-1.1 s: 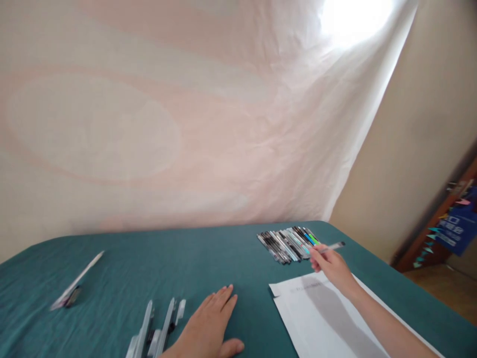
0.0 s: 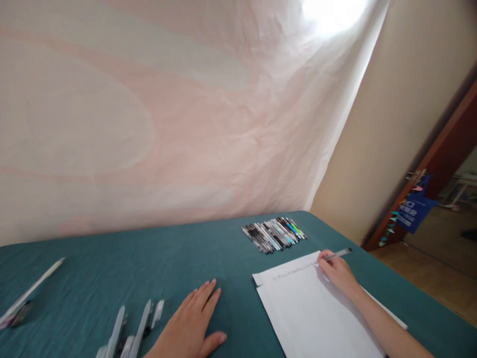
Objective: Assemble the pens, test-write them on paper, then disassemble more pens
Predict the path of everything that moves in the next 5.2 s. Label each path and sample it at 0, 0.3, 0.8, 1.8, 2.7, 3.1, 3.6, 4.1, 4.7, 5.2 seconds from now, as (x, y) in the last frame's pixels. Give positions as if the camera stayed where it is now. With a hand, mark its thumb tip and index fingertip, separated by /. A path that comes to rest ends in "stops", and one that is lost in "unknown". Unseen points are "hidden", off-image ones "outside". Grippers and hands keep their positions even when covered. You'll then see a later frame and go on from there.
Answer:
clear pen with black end: (333, 257) (333, 256) (333, 257) (339, 257) (218, 281) (222, 287) (205, 317) (209, 315) (209, 319) (210, 320)
clear pen cap: (158, 311) (158, 311) (158, 311) (158, 311) (165, 306) (168, 303) (185, 273) (191, 280) (195, 282) (195, 282)
left hand: (220, 335)/(224, 293) (221, 335)/(225, 293) (222, 335)/(224, 293) (221, 342)/(223, 298) (160, 317)/(155, 309) (168, 304)/(175, 294) (183, 267)/(185, 267) (188, 272)/(192, 272) (191, 271)/(196, 277) (193, 273)/(198, 278)
right hand: (320, 260)/(320, 264) (320, 260)/(320, 264) (320, 260)/(320, 263) (322, 260)/(322, 264) (216, 273)/(208, 284) (217, 280)/(213, 284) (211, 319)/(196, 302) (212, 313)/(196, 300) (212, 316)/(198, 317) (212, 317)/(201, 321)

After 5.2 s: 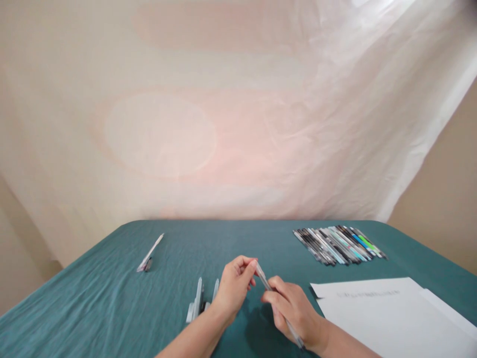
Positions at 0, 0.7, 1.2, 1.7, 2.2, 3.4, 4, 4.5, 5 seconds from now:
clear pen with black end: (280, 306) (274, 297) (295, 248) (300, 241) (292, 241) (299, 248) stops
clear pen cap: (259, 270) (255, 264) (287, 228) (296, 227) (287, 235) stops
translucent pen barrel: (215, 290) (215, 290) (215, 290) (215, 290) (215, 290) (202, 329) (235, 299) (244, 273) (230, 252)
black ink refill: (209, 346) (209, 346) (209, 346) (209, 346) (209, 346) (194, 341) (235, 300) (249, 275) (256, 261)
small black end plug: (219, 303) (219, 303) (219, 303) (219, 303) (219, 303) (252, 278) (264, 271) stops
left hand: (257, 261)/(259, 267) (251, 255)/(254, 258) (241, 251)/(242, 254) (229, 247)/(228, 247) (222, 239)/(228, 241) (224, 297)/(227, 277) (242, 270)/(240, 258) (245, 255)/(239, 250) (229, 245)/(231, 248)
right hand: (275, 306)/(264, 305) (272, 300)/(261, 297) (291, 268)/(288, 236) (294, 252)/(293, 235) (290, 252)/(287, 242) (256, 279)/(255, 281) (263, 272)/(265, 268) (251, 291)/(249, 299) (261, 273)/(255, 269)

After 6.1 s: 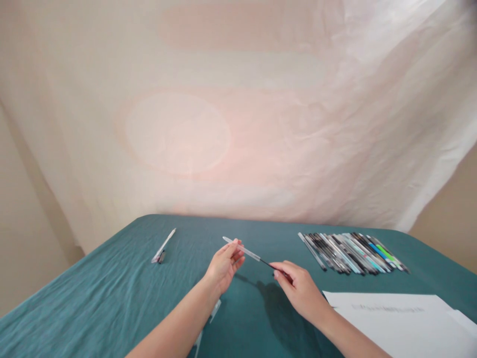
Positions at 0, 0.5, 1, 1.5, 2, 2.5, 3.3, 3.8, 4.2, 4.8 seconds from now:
translucent pen barrel: (241, 250) (253, 256) (251, 258) (253, 260) stops
black ink refill: (267, 265) (273, 256) hidden hidden hidden hidden hidden hidden hidden hidden
left hand: (238, 242)/(240, 243) (249, 254)/(251, 256) (248, 256)/(249, 257) (251, 257)/(252, 259) (251, 257)/(252, 259) (251, 258)/(253, 259) (253, 258)/(255, 257) stops
right hand: (278, 272)/(269, 268) (289, 261)/(281, 250) (278, 274)/(273, 274) (278, 269)/(275, 263) (281, 267)/(277, 266) (281, 269)/(274, 267) (281, 268)/(279, 269) (284, 265)/(281, 275) (283, 265)/(281, 273) (283, 266)/(282, 280)

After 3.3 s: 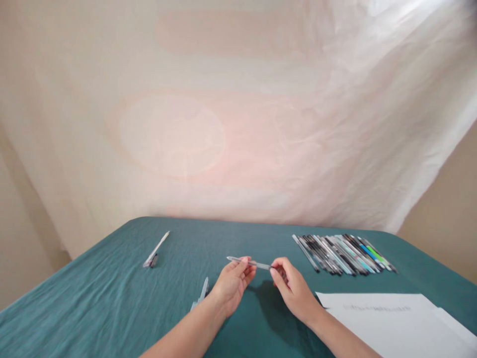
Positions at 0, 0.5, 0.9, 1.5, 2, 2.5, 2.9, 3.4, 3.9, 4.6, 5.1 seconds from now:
translucent pen barrel: (249, 263) (250, 262) (250, 262) (250, 263) (250, 264) (251, 264) (251, 263) (260, 267) (345, 238) (469, 306) (465, 310)
small black end plug: (272, 267) (273, 267) (274, 268) (272, 269) (273, 269) (273, 270) (273, 269) (282, 274) (370, 292) outside outside
left hand: (248, 260)/(249, 259) (249, 260)/(251, 259) (248, 261)/(250, 259) (249, 260)/(251, 260) (249, 260)/(251, 260) (251, 260)/(252, 261) (251, 259)/(253, 259) (257, 263)/(261, 265) (284, 291)/(280, 299) (276, 279)/(279, 294) (279, 284)/(283, 293)
right hand: (275, 270)/(273, 272) (277, 268)/(275, 277) (277, 267)/(274, 276) (276, 268)/(275, 283) (277, 266)/(276, 281) (277, 267)/(275, 283) (277, 267)/(276, 284) (273, 280)/(268, 258) (341, 233)/(324, 234) (430, 294)/(429, 294) (430, 298)/(437, 314)

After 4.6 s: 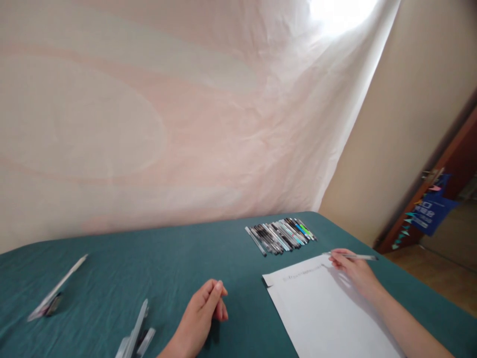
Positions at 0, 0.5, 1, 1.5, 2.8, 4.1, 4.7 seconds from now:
translucent pen barrel: (352, 257) (350, 259) (349, 259) (350, 260) (353, 260) (238, 329) (253, 299)
small black end plug: (376, 259) (371, 255) (368, 255) (369, 256) (373, 256) (261, 354) (270, 318)
translucent pen barrel: (136, 329) (136, 329) (136, 329) (136, 329) (136, 329) (136, 328) (203, 271)
left hand: (222, 282)/(227, 296) (226, 286)/(232, 293) (227, 284)/(225, 307) (226, 284)/(224, 311) (227, 285)/(224, 312) (154, 343)/(155, 327) (211, 286)/(210, 277)
right hand: (334, 255)/(334, 255) (334, 258)/(338, 268) (334, 259)/(336, 267) (335, 259)/(337, 267) (337, 259)/(339, 268) (220, 321)/(211, 330) (236, 291)/(230, 297)

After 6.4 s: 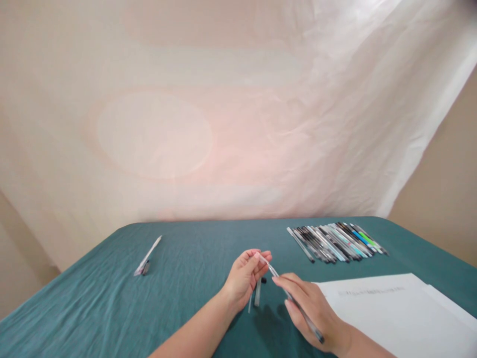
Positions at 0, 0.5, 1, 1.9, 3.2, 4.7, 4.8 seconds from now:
translucent pen barrel: (295, 303) (294, 299) (293, 300) (285, 293) (293, 241) (296, 244) (296, 244)
small black end plug: (322, 339) (319, 333) (317, 342) (307, 333) hidden hidden hidden
clear pen cap: (264, 261) (269, 264) (272, 262) (266, 256) (286, 231) hidden hidden
translucent pen barrel: (258, 291) (258, 291) (258, 291) (258, 291) (258, 291) (259, 276) (258, 276)
black ink refill: (250, 301) (250, 301) (250, 301) (250, 301) (250, 301) (245, 289) (244, 289)
left hand: (258, 253)/(258, 253) (263, 256)/(264, 257) (266, 260)/(272, 256) (268, 260)/(267, 251) (244, 248)/(247, 250) (251, 271)/(252, 258) (250, 271)/(251, 259)
right hand: (291, 304)/(275, 283) (289, 300)/(275, 284) (288, 297)/(280, 300) (282, 297)/(272, 293) (304, 252)/(306, 252) (265, 295)/(263, 290) (267, 293)/(263, 286)

